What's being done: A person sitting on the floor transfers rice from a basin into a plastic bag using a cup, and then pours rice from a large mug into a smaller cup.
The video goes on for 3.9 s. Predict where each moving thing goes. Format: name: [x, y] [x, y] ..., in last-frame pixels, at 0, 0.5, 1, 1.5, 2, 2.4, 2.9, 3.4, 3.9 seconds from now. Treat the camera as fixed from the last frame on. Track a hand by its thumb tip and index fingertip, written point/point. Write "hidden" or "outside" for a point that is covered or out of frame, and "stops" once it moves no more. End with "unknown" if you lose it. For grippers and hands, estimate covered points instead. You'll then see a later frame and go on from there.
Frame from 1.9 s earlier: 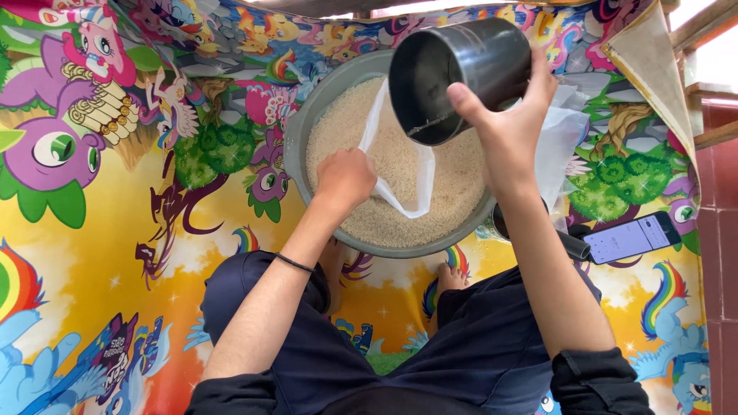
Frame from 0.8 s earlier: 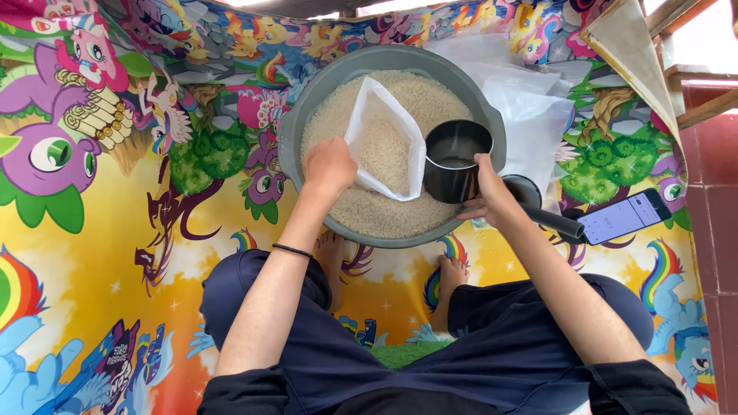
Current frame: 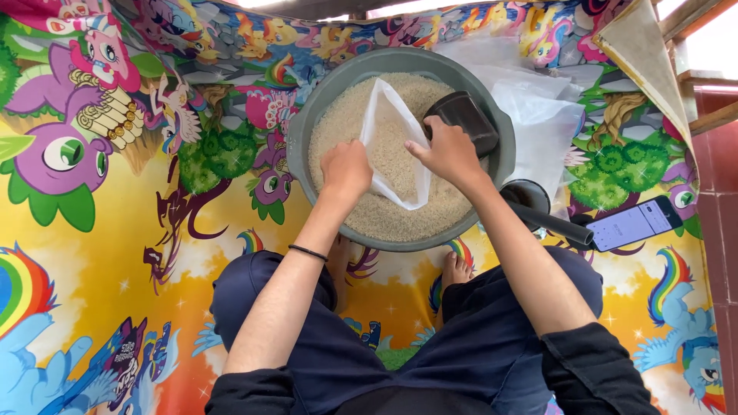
translucent plastic bag of rice: [393, 145] [396, 137] [382, 115] [393, 79] [408, 76] [395, 93] [395, 107] [406, 89] [413, 73]
left hand: [356, 159]/[352, 153] [330, 142]/[345, 140] [292, 110]/[317, 106] [330, 80]/[345, 73] [350, 78]/[371, 65] [328, 93]/[342, 92] [334, 106]/[342, 116] [342, 77]/[360, 69] [367, 86]/[365, 60]
right hand: [411, 145]/[428, 124] [461, 110]/[444, 106] [445, 93]/[434, 93] [464, 53]/[450, 43] [475, 72]/[466, 59] [457, 83]/[447, 83] [465, 105]/[455, 107] [486, 69]/[475, 61] [472, 72]/[476, 49]

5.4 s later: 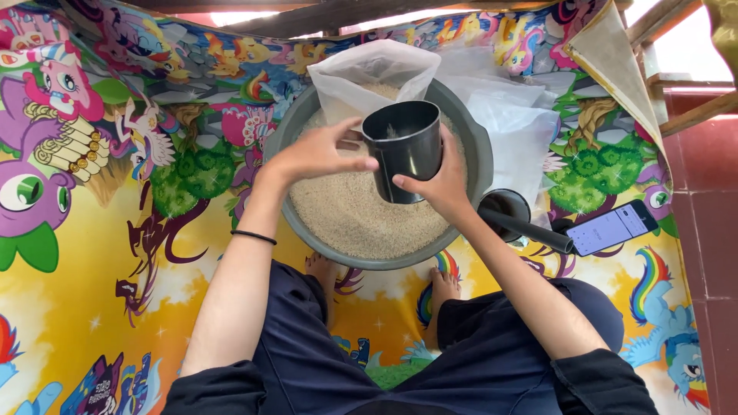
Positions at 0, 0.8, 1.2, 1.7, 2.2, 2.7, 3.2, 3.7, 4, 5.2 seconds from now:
dark metal cup: [404, 150] [409, 154] [400, 132] [388, 138] [387, 134] [358, 175] [349, 201] stops
dark grey pipe: [526, 229] [526, 229] [526, 229] [526, 229] [526, 229] [526, 229] [518, 229] [515, 229] [538, 223] [500, 202]
left hand: [378, 162]/[356, 120] [393, 196]/[418, 132] [403, 168]/[435, 170] [380, 172]/[421, 189] [380, 170]/[409, 131] [357, 216]/[338, 127] [351, 236]/[330, 164] [354, 236]/[330, 161] [350, 236]/[332, 164] [349, 240]/[324, 166]
right hand: [390, 177]/[434, 117] [405, 192]/[450, 130] [438, 167]/[420, 154] [423, 171]/[427, 126] [435, 160]/[429, 122] [396, 201]/[393, 164] [436, 182]/[434, 161] [529, 252]/[541, 235] [579, 246]/[583, 242] [537, 216]/[536, 214]

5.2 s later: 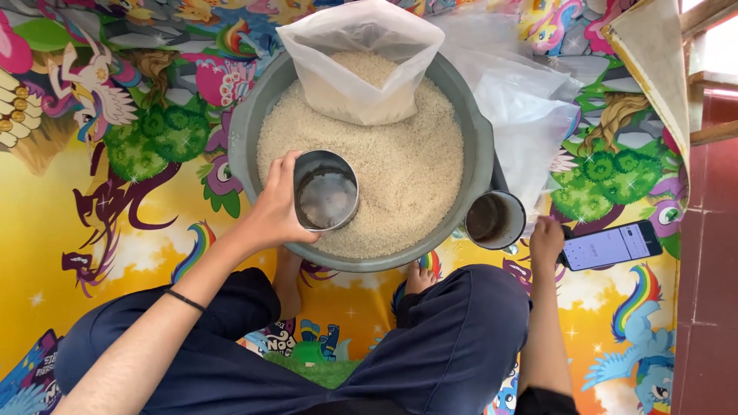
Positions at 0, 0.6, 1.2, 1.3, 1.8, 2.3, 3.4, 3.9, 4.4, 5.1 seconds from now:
dark metal cup: [324, 191] [322, 194] [323, 196] [317, 188] [283, 189] [301, 199] [328, 149] [275, 148] [291, 160] [337, 177]
green and white marbled enamel mug: [494, 220] [502, 229] [423, 210] [419, 187] [413, 177] [401, 191] [397, 187] [386, 190] [385, 211] [408, 204]
left hand: [321, 235]/[302, 145] [326, 230]/[303, 139] [331, 226]/[316, 141] [327, 217]/[306, 130] [308, 215]/[266, 143] [330, 223]/[283, 155] [371, 173]/[291, 106] [323, 161]/[240, 111] [325, 181]/[265, 120] [350, 205]/[321, 129]
right hand: [539, 220]/[540, 216] [533, 222]/[532, 234] [452, 206]/[481, 185] [442, 201]/[459, 187] [425, 185]/[426, 185] [407, 199]/[412, 196] [431, 177]/[444, 187] [444, 177]/[450, 192] [439, 183]/[456, 189] [463, 173]/[476, 181]

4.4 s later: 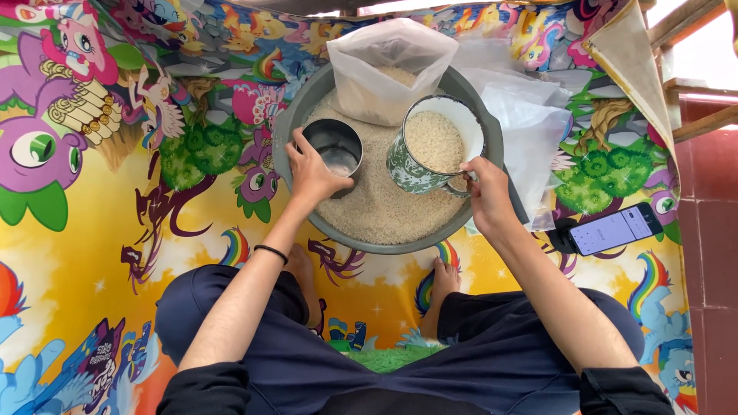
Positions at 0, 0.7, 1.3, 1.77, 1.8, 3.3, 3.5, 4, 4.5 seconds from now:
dark metal cup: [331, 153] [370, 164] [367, 168] [362, 177] stops
green and white marbled enamel mug: [435, 144] [456, 135] [460, 127] [464, 128] [465, 127] [374, 63] stops
left hand: [354, 179]/[302, 129] [377, 197]/[350, 133] [380, 198]/[342, 141] [364, 146]/[312, 104] [358, 138]/[308, 102] [308, 51]/[357, 67] [308, 54]/[360, 63] [314, 49]/[360, 42] [309, 59]/[331, 36]
right hand: [457, 164]/[471, 168] [476, 154]/[488, 159] [481, 145]/[491, 152] [487, 140]/[498, 149] [488, 139]/[499, 147] [436, 64]/[421, 96] [439, 67]/[415, 71] [435, 71]/[414, 67] [436, 75]/[428, 79]

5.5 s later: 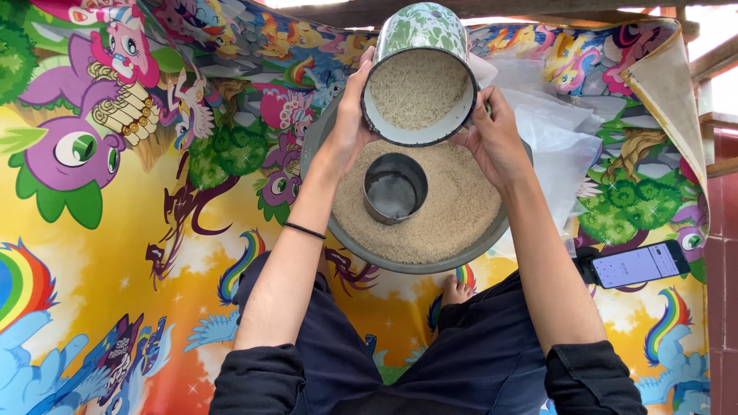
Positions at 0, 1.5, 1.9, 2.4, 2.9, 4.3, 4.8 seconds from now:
left hand: [368, 70]/[375, 44] [365, 77]/[371, 36] [365, 79]/[371, 36] [364, 79]/[371, 35] [364, 81]/[369, 35] [367, 83]/[375, 33] [368, 85]/[371, 32]

